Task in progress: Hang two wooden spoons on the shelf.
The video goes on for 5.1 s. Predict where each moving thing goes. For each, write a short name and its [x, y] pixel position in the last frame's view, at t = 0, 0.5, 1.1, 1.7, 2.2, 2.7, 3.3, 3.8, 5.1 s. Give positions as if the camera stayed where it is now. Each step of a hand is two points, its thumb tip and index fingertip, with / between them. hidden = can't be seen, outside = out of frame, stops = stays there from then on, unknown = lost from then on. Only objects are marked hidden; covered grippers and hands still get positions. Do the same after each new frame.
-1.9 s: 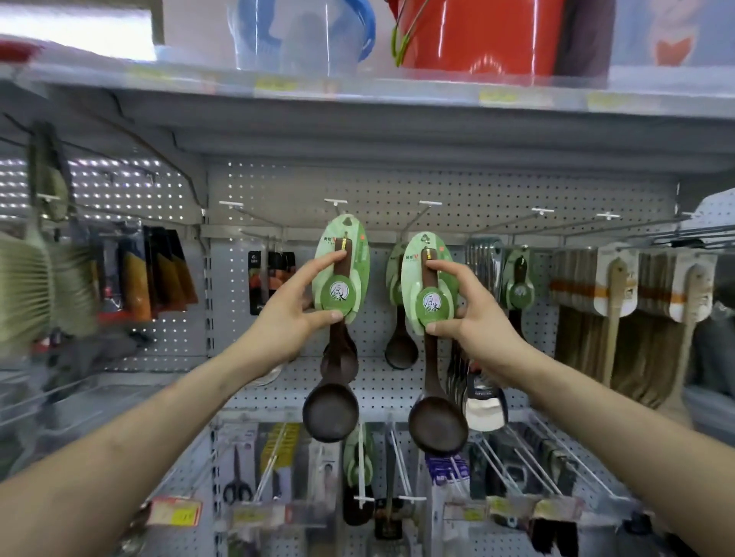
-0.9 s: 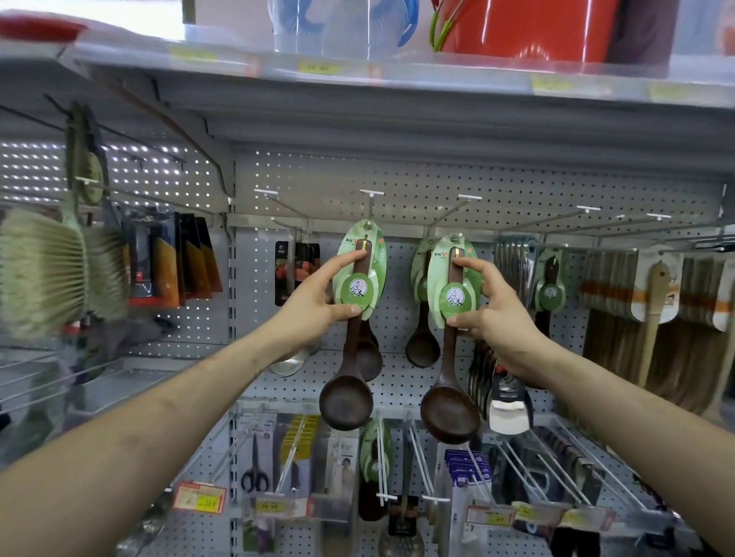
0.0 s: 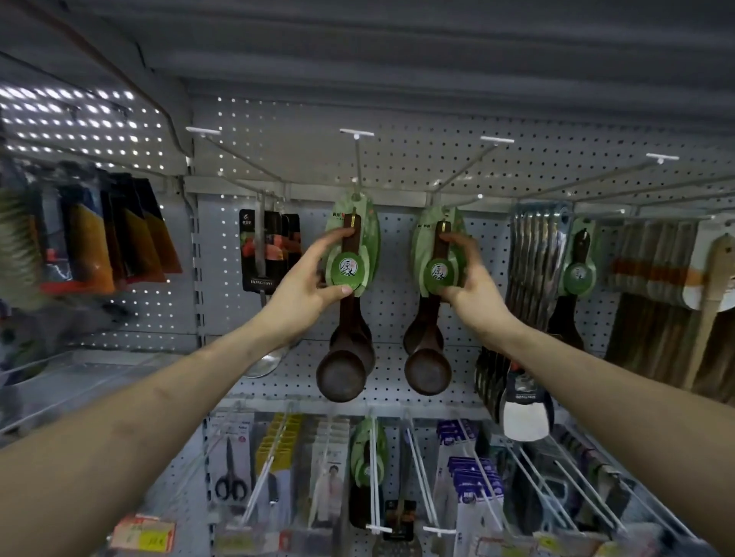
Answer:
left hand: [348, 291]/[353, 233] [332, 307]/[337, 246] [132, 507]/[161, 437] outside outside outside outside outside outside
right hand: [439, 290]/[442, 239] [436, 300]/[440, 243] [319, 496]/[322, 425] outside outside outside outside outside outside

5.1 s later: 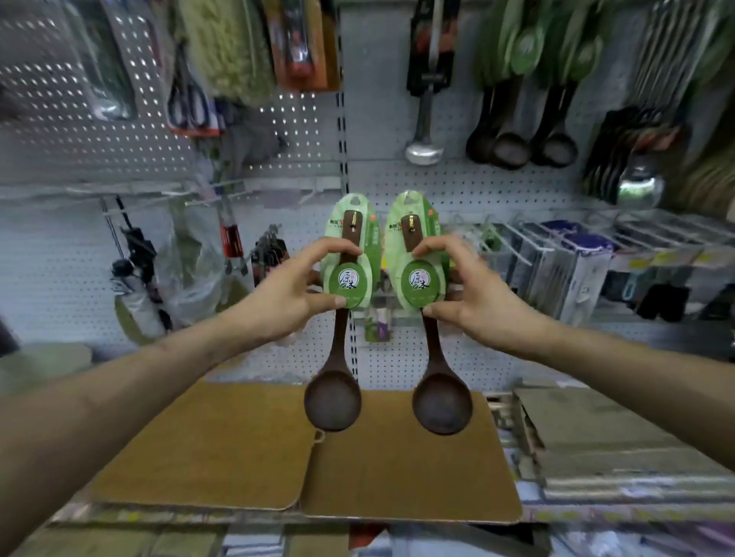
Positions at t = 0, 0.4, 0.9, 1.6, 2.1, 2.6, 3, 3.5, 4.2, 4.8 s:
dark wooden spoon with green card: [343, 312] [464, 50] [617, 42] [620, 69] [600, 78] [597, 76] [580, 92] [622, 109] [656, 82] [640, 73]
dark wooden spoon with green card: [428, 314] [643, 28] outside outside [729, 21] [658, 47] [651, 38] [651, 38] hidden hidden
left hand: [345, 301]/[360, 257] [465, 33]/outside [618, 31]/outside [615, 59]/outside [596, 67]/outside [593, 67]/outside [577, 81]/outside [617, 102]/[648, 34] [630, 145]/[658, 103] [618, 132]/[654, 66]
right hand: [425, 314]/[415, 258] [594, 80]/outside [675, 85]/outside [688, 64]/outside [660, 64]/outside [616, 78]/outside [616, 82]/[637, 8] [659, 87]/[667, 42] [678, 41]/outside [658, 37]/outside

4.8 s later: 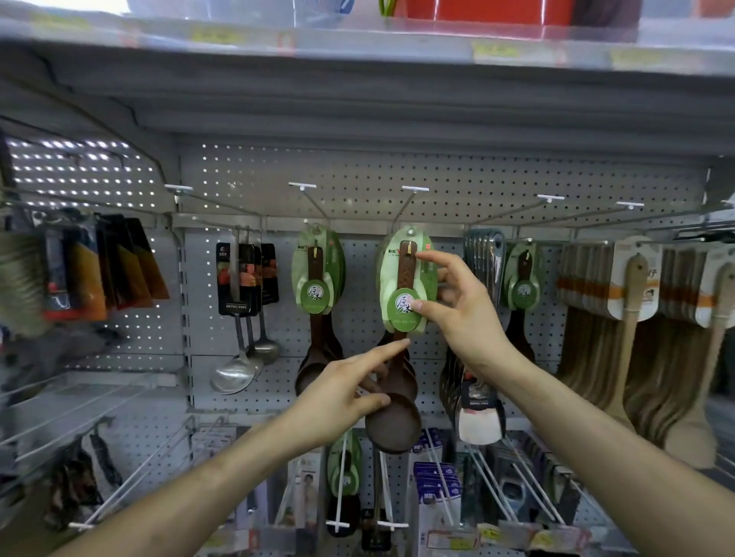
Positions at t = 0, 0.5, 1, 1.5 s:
dark wooden spoon with green card: [401, 338] [392, 325] stops
left hand: [390, 394]/[408, 336] [382, 373]/[393, 319] [380, 374]/[394, 320] [369, 375]/[391, 320]
right hand: [414, 304]/[416, 258] [401, 295]/[405, 256] [410, 299]/[409, 261] [423, 308]/[419, 272]

